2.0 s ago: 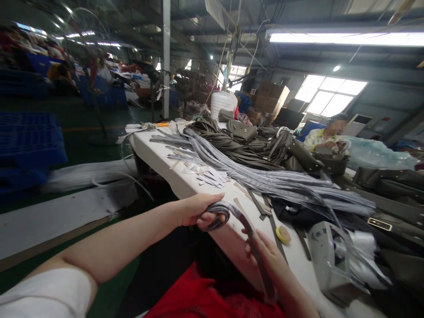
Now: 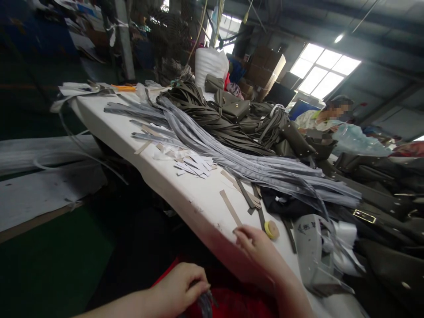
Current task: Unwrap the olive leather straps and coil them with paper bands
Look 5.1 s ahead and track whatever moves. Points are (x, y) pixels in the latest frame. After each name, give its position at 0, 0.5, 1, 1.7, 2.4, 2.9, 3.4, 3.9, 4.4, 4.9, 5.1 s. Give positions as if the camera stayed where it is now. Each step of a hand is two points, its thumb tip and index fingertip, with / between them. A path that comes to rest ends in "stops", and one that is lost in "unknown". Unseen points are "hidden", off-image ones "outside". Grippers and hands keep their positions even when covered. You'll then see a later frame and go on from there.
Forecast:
olive strap in translucent wrap: (205, 302) (195, 294) (199, 307) (197, 311) (194, 313) outside outside outside outside outside outside
white paper band: hidden hidden hidden hidden hidden (260, 191) outside outside (212, 310) outside outside
short tan paper strip: hidden hidden hidden (235, 188) (232, 203) (237, 209) stops
left hand: (211, 286)/(208, 298) (203, 290)/(206, 295) (207, 301)/(208, 303) (203, 307)/(207, 308) (204, 307)/(207, 308) (201, 304)/(206, 312) (205, 308)/(209, 317) outside outside outside outside
right hand: (237, 234)/(233, 239) (247, 197)/(245, 198) (248, 198)/(245, 191) (242, 200)/(242, 203) (240, 210)/(238, 213) (259, 207)/(256, 204) outside outside outside (248, 303)/(243, 281) (224, 304)/(214, 313)

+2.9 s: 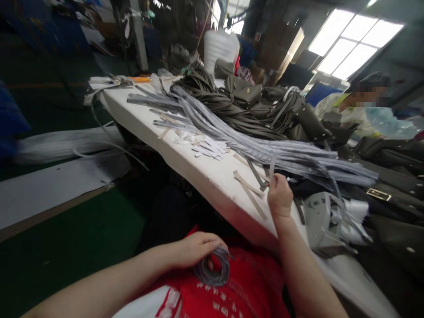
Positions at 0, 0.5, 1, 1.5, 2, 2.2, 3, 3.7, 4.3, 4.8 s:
olive strap in translucent wrap: (213, 266) (215, 272) (217, 280) (220, 285) (224, 290) (226, 289) (225, 279) (227, 263) (245, 254) (250, 247)
white paper band: (272, 168) (232, 281) (236, 272) (233, 252) (235, 262) (236, 264) (236, 254) (237, 256) (243, 254) (249, 248)
left hand: (226, 243)/(228, 253) (228, 249)/(230, 258) (229, 258)/(232, 267) (235, 261)/(231, 270) (237, 269)/(229, 280) (236, 276)/(232, 287) (235, 260)/(230, 254) (241, 257)/(238, 249) (250, 259)/(246, 249) (155, 222)/(179, 198)
right hand: (271, 181)/(268, 179) (245, 289)/(256, 301) (238, 273)/(242, 281) (237, 268)/(235, 274) (261, 252)/(257, 239) (242, 248)/(234, 255) (236, 255)/(235, 267) (242, 271)/(234, 251) (354, 230)/(347, 233) unknown

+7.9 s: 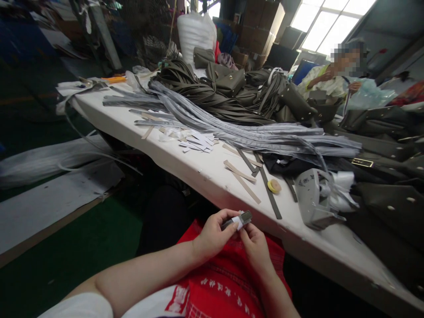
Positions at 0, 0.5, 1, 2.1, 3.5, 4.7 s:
olive strap in translucent wrap: (238, 222) (240, 221) (291, 153) (286, 159) (285, 160) hidden
white paper band: (238, 223) (240, 218) (282, 158) hidden hidden hidden
left hand: (241, 225)/(240, 217) (237, 229)/(244, 222) (222, 160)/(218, 150) (219, 158)/(215, 153) stops
right hand: (237, 226)/(232, 226) (243, 231)/(234, 220) (287, 163)/(288, 165) (296, 167)/(291, 166) (281, 167)/(285, 164) (267, 149)/(270, 150)

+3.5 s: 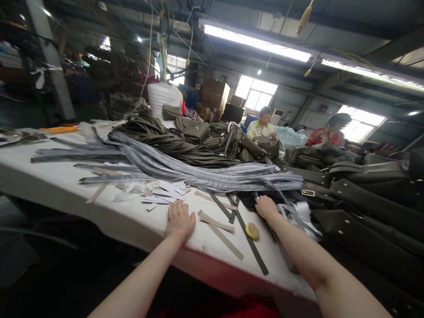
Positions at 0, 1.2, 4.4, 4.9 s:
right hand: (254, 206)/(257, 203) (239, 192)/(242, 192) outside outside

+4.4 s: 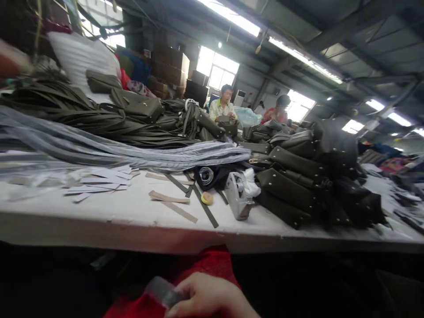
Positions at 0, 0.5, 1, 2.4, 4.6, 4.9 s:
olive strap in translucent wrap: (163, 292) (173, 274) (161, 272) (133, 257) (120, 256) (127, 258)
right hand: outside (175, 287)/(178, 290) (183, 217)/(180, 211) (157, 254)/(160, 261) (158, 263)/(157, 262) (161, 242)/(158, 244)

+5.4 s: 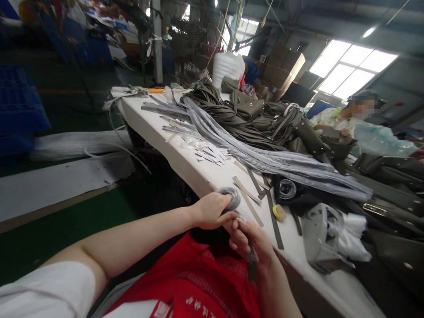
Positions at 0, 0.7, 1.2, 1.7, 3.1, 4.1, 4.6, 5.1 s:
olive strap in translucent wrap: (231, 201) (226, 222) (229, 249) (220, 262) (208, 270) (212, 281) (214, 277) (212, 278)
white paper band: hidden hidden hidden hidden (257, 191) (227, 261) (227, 257) (225, 256)
left hand: (239, 212)/(229, 210) (233, 208)/(233, 220) (238, 227)/(242, 224) (225, 261)/(224, 265) (226, 246)/(223, 260) (229, 261)/(223, 270) (228, 256)/(223, 266) (225, 257)/(222, 251)
right hand: (239, 220)/(233, 228) (241, 219)/(224, 219) (231, 241)/(227, 239) (255, 202)/(252, 198) (262, 208)/(260, 208) (231, 255)/(234, 263) (226, 250)/(223, 259) (224, 255)/(225, 261)

